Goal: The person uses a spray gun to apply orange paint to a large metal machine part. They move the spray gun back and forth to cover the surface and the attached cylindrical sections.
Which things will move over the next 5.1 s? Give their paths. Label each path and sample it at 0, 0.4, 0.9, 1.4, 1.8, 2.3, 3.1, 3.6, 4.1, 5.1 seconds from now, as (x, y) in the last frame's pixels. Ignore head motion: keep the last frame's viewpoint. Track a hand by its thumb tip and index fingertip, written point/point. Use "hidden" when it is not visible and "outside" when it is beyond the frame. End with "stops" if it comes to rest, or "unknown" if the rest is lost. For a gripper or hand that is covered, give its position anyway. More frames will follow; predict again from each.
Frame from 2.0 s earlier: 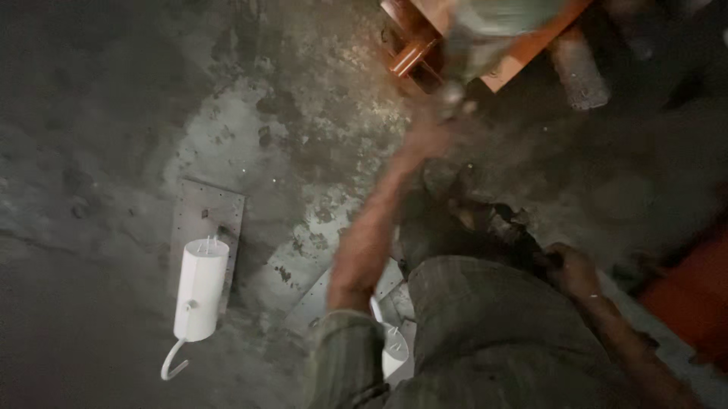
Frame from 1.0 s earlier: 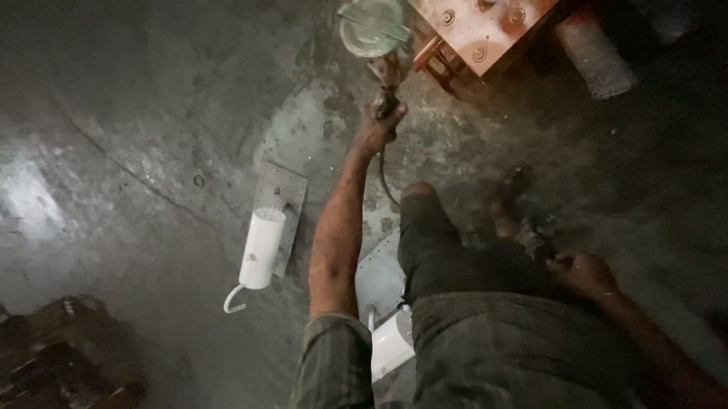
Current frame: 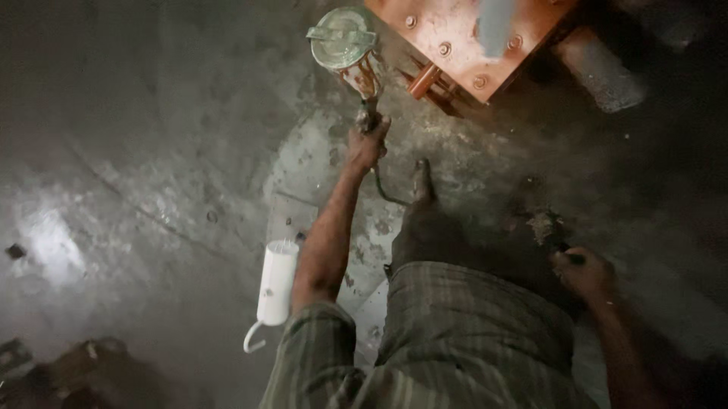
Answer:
paint spray gun with green-lidded cup: (357, 75) (357, 70) (363, 50) (364, 33) (369, 22) (350, 18) (343, 14) outside (372, 10) (388, 24)
air hose with rag-wrapped fitting: (545, 229) (480, 222) (472, 219) (471, 217) (460, 203) (432, 204) (415, 209) (414, 212) (410, 206) (410, 203)
left hand: (388, 119)/(383, 129) (366, 116)/(361, 118) (357, 100)/(356, 104) (363, 92)/(359, 91) (369, 82)/(352, 79) (347, 74)/(346, 83) (337, 69)/(334, 78) (355, 60)/(345, 66) (354, 62)/(354, 59) (375, 80)/(369, 84)
right hand: (555, 258)/(567, 259) (479, 240)/(497, 228) (470, 256)/(490, 251) (461, 241)/(479, 244) (460, 231)/(473, 227) (421, 228)/(439, 228) (401, 231)/(412, 240) (400, 233)/(415, 241) (397, 230)/(407, 237) (390, 225)/(403, 236)

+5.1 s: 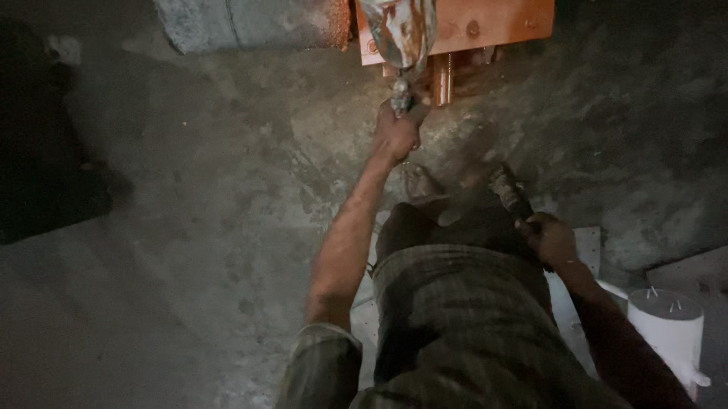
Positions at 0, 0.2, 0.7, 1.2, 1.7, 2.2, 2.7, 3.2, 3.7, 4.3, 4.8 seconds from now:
paint spray gun with green-lidded cup: (402, 48) (403, 69) (422, 48) (387, 36) (431, 31) (442, 18) (508, 17) outside outside (449, 8) (557, 34)
air hose with rag-wrapped fitting: (508, 191) (510, 189) (511, 182) (490, 192) (472, 206) (464, 206) (478, 201) (500, 200) (518, 197) (499, 200) (507, 201)
left hand: (428, 103)/(420, 114) (423, 128)/(416, 133) (438, 113)/(423, 121) (397, 102)/(383, 104) (438, 78)/(434, 80) (451, 47)/(446, 40) (507, 75)/(493, 64) (494, 55)/(485, 65) (514, 6)/(507, 22) (490, 60)/(477, 77) (533, 91)/(519, 60)
right hand: (517, 224)/(532, 223) (518, 222)/(533, 217) (522, 209)/(535, 206) (492, 221)/(504, 223) (473, 236)/(487, 241) (467, 236)/(483, 237) (480, 230)/(493, 238) (507, 229)/(522, 233) (530, 223)/(547, 232) (500, 229)/(510, 232) (503, 232)/(512, 233)

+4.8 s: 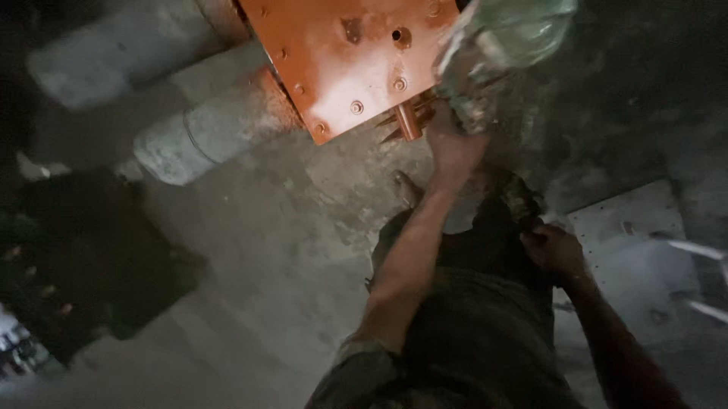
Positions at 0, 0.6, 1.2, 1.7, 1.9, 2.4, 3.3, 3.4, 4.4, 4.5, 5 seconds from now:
paint spray gun with green-lidded cup: (483, 57) (516, 48) (480, 58) (435, 59) (347, 89) (331, 77) (323, 45) (329, 48) outside outside outside
air hose with rag-wrapped fitting: (519, 202) (539, 193) (533, 201) (530, 190) (533, 187) (532, 183) (530, 174) (530, 175) (611, 121) (626, 120) (617, 122)
left hand: (480, 119)/(457, 92) (520, 95)/(492, 82) (519, 102)/(485, 80) (448, 98)/(433, 89) (393, 122)/(386, 132) (364, 98)/(367, 99) (363, 67)/(363, 85) (363, 69)/(362, 87) (577, 20)/(534, 19) outside outside
right hand: (523, 238)/(535, 234) (544, 230)/(556, 226) (537, 236)/(548, 230) (537, 225)/(550, 216) (539, 224)/(552, 223) (544, 219)/(560, 212) (540, 211)/(557, 207) (542, 209)/(557, 209) (620, 139)/(628, 135) (637, 144)/(643, 137) (639, 150)/(646, 145)

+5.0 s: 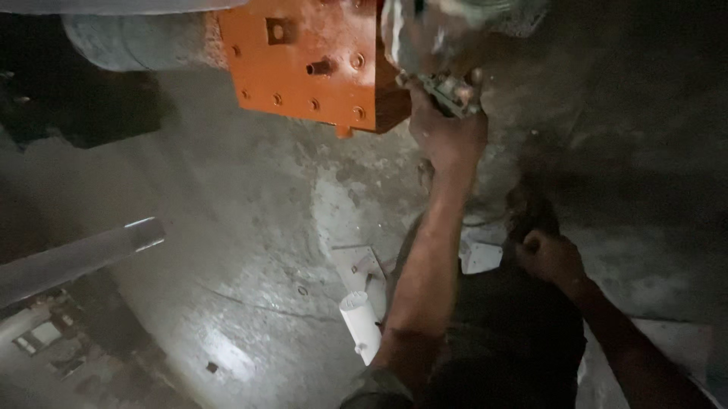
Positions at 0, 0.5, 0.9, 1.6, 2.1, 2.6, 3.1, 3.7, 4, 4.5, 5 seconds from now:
paint spray gun with green-lidded cup: (432, 43) (443, 32) outside (445, 7) outside (401, 44) (381, 63) (291, 35) (256, 42) (236, 23) (223, 33)
air hose with rag-wrapped fitting: (523, 216) (532, 207) (537, 210) (536, 205) (534, 205) (521, 198) (494, 206) (457, 200) (451, 189) (465, 188) (470, 181)
left hand: (473, 79)/(432, 70) (480, 68)/(450, 56) (474, 13)/(437, 6) (482, 57)/(445, 42) (459, 15)/(430, 7) (424, 98)/(399, 99) (400, 121)/(383, 108) (327, 93)/(325, 77) (295, 98)/(293, 94) (278, 80)/(272, 72) (270, 76)/(259, 74)
right hand: (515, 250)/(528, 247) (526, 247)/(538, 239) (534, 245)/(549, 243) (530, 239)/(545, 238) (533, 237)/(547, 237) (523, 222)/(532, 214) (495, 233)/(505, 231) (461, 221)/(464, 217) (461, 213)/(472, 214) (477, 211)/(487, 212) (482, 207)/(497, 185)

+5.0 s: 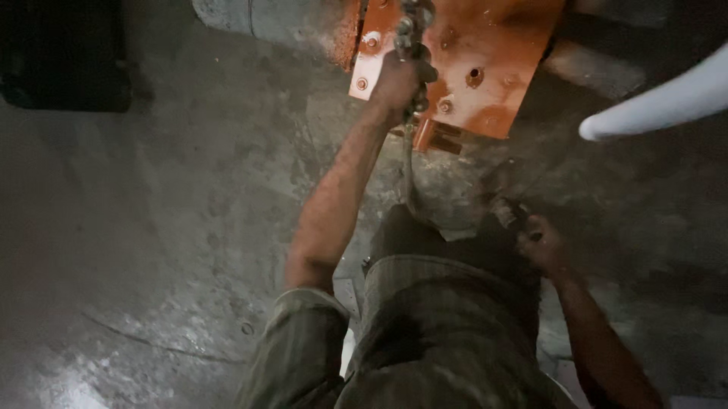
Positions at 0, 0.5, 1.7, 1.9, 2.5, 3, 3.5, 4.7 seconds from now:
paint spray gun with green-lidded cup: (412, 25) (381, 49) (394, 63) (407, 71) (408, 89) (456, 94) (458, 75) (489, 223)
air hose with rag-wrapped fitting: (510, 214) (474, 220) (453, 226) (452, 224) (437, 223) (428, 219) (448, 219) (370, 250)
left hand: (434, 73)/(425, 69) (396, 113)/(393, 104) (401, 124)/(398, 118) (417, 142)/(412, 132) (400, 172)/(401, 163) (432, 174)/(437, 159) (451, 144)/(450, 139) (395, 220)/(408, 222)
right hand: (522, 237)/(531, 220) (470, 241)/(484, 224) (450, 244)/(465, 232) (446, 243)/(464, 232) (439, 227)/(445, 227) (422, 231)/(431, 218) (456, 231)/(448, 228) (412, 230)/(424, 216)

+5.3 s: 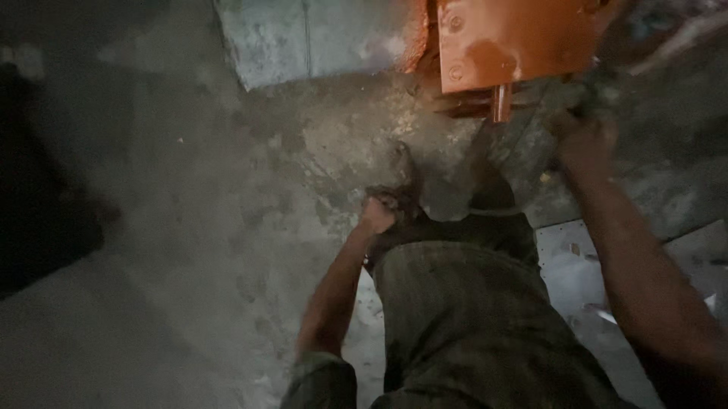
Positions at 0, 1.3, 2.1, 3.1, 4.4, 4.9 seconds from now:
paint spray gun with green-lidded cup: (637, 51) (483, 44) (575, 73) (554, 131) (592, 75) (595, 17)
air hose with rag-wrapped fitting: (398, 202) (345, 226) (441, 247) (344, 218) (306, 182) (266, 188)
left hand: (403, 208)/(399, 199) (350, 227)/(346, 222) (444, 254)/(441, 249) (336, 221)/(330, 216) (313, 179)/(319, 163) (280, 177)/(282, 179)
right hand: (557, 139)/(557, 124) (466, 119)/(476, 100) (506, 168)/(506, 145) (476, 167)/(480, 163) (512, 133)/(524, 117) (499, 97)/(503, 79)

